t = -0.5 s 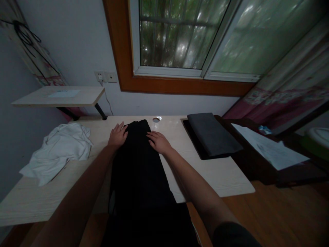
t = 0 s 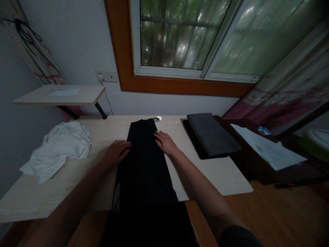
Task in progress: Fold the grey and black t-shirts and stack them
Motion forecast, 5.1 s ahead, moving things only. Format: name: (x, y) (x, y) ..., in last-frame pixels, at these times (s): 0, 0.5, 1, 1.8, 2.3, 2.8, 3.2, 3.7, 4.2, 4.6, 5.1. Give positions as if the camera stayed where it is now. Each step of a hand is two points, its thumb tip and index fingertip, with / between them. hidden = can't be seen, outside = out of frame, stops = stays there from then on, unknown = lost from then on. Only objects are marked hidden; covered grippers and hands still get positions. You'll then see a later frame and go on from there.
black garment: (144, 163) (144, 162) (147, 158) (147, 157) (147, 158) (148, 157) (149, 161) (149, 159) (149, 156) stops
left hand: (129, 151)/(132, 146) (129, 145)/(133, 141) (133, 134)/(135, 130) (130, 150)/(133, 143) (129, 150)/(132, 143) (130, 140)/(132, 134) (126, 139)/(129, 133) (129, 135)/(131, 126) (131, 128)/(129, 123) stops
right hand: (156, 141)/(153, 135) (159, 146)/(156, 140) (159, 135)/(157, 129) (160, 144)/(158, 138) (163, 146)/(160, 139) (163, 139)/(161, 132) (149, 153)/(144, 152) (136, 164)/(130, 162) (136, 164)/(130, 165) (138, 173)/(132, 171) (135, 181)/(134, 182)

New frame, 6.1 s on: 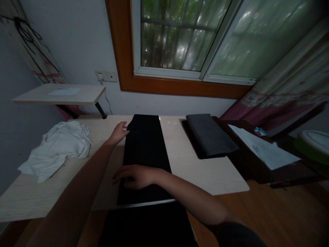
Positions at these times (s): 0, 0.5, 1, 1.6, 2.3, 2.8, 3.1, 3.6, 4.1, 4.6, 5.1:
black garment: (145, 156) (146, 156) (145, 157) (145, 157) (145, 158) (144, 159) (143, 160) (144, 163) (144, 164) stops
left hand: (129, 131)/(127, 123) (129, 135)/(133, 131) (131, 135)/(132, 129) (130, 139)/(132, 131) (145, 135)/(145, 128) (139, 138)/(139, 130) (138, 144)/(138, 136) (136, 153)/(136, 152) (140, 153)/(142, 143) (140, 148)/(142, 141) (142, 143)/(143, 135)
right hand: (127, 185)/(114, 186) (131, 196)/(124, 192) (143, 161)/(138, 155) (158, 152)/(155, 143) (159, 157)/(155, 147) (158, 161)/(155, 151) (160, 157)/(158, 158) (156, 156)/(154, 157) (158, 157)/(153, 154) (154, 154)/(148, 149) (148, 137)/(149, 129)

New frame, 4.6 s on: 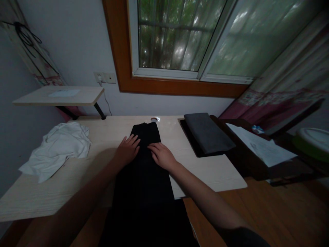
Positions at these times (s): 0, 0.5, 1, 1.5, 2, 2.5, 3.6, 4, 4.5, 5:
left hand: (139, 147)/(141, 140) (141, 143)/(142, 135) (136, 139)/(133, 132) (147, 142)/(149, 134) (143, 132)/(141, 125) (138, 128)/(134, 122) (136, 129)/(135, 122) (129, 134)/(131, 127) (128, 151)/(132, 149) (123, 158)/(127, 157)
right hand: (152, 153)/(147, 148) (147, 136)/(148, 129) (157, 135)/(157, 128) (157, 145)/(156, 137) (157, 145)/(156, 137) (158, 144)/(157, 137) (155, 134)/(155, 127) (159, 134)/(157, 127) (162, 144)/(158, 141) (163, 153)/(159, 152)

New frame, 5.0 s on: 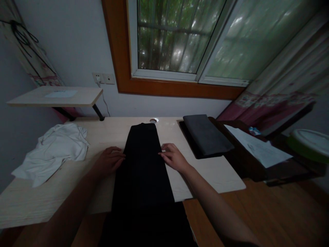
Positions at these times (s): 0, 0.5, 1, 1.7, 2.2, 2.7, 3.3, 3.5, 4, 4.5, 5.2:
black garment: (142, 166) (140, 162) (140, 160) (144, 160) (144, 160) (144, 160) (141, 158) stops
left hand: (121, 160)/(126, 159) (121, 150)/(125, 146) (125, 144)/(126, 137) (140, 139)/(142, 130) (129, 140)/(130, 132) (126, 157)/(132, 152) (126, 149)/(129, 142) (126, 148)/(129, 140) (125, 148)/(128, 140) (121, 149)/(127, 144) (117, 160)/(128, 156)
right hand: (162, 155)/(158, 154) (157, 145)/(154, 142) (156, 136)/(155, 134) (146, 137)/(145, 130) (157, 138)/(156, 131) (162, 149)/(159, 143) (159, 144)/(156, 138) (157, 141)/(155, 136) (140, 152)/(140, 142) (161, 147)/(157, 141) (163, 161)/(158, 154)

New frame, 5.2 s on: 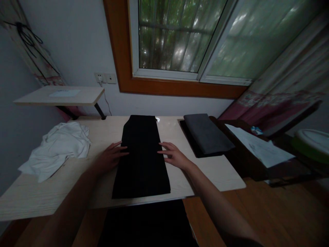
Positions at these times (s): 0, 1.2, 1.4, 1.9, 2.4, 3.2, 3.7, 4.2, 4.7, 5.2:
black garment: (141, 154) (141, 145) (141, 152) (140, 151) (139, 148) (141, 162) (141, 158) (140, 166) (140, 168) (140, 168)
left hand: (118, 158)/(129, 154) (123, 153)/(127, 151) (121, 163)/(129, 157) (119, 155)/(128, 153) (121, 144)/(118, 139) (122, 150)/(120, 138) (125, 139)/(122, 131) (128, 145)/(127, 135) (126, 146)/(128, 141) (122, 145)/(124, 141)

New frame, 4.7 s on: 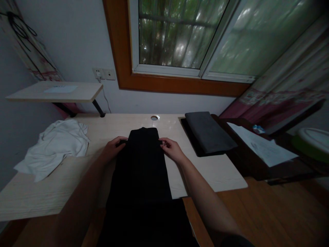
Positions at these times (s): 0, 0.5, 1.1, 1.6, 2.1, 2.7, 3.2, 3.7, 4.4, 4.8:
left hand: (126, 144)/(128, 139) (121, 144)/(124, 139) (121, 144)/(122, 137) (126, 144)/(125, 134) (127, 145)/(127, 135) (127, 146)/(128, 137) (125, 142)/(125, 135) (126, 144)/(124, 134) (129, 149)/(129, 133) (127, 142)/(120, 128)
right hand: (161, 146)/(158, 140) (162, 146)/(159, 140) (162, 145)/(160, 138) (161, 145)/(160, 137) (159, 147)/(157, 140) (160, 145)/(159, 140) (160, 147)/(159, 139) (163, 142)/(164, 133) (160, 148)/(159, 136) (165, 142)/(165, 132)

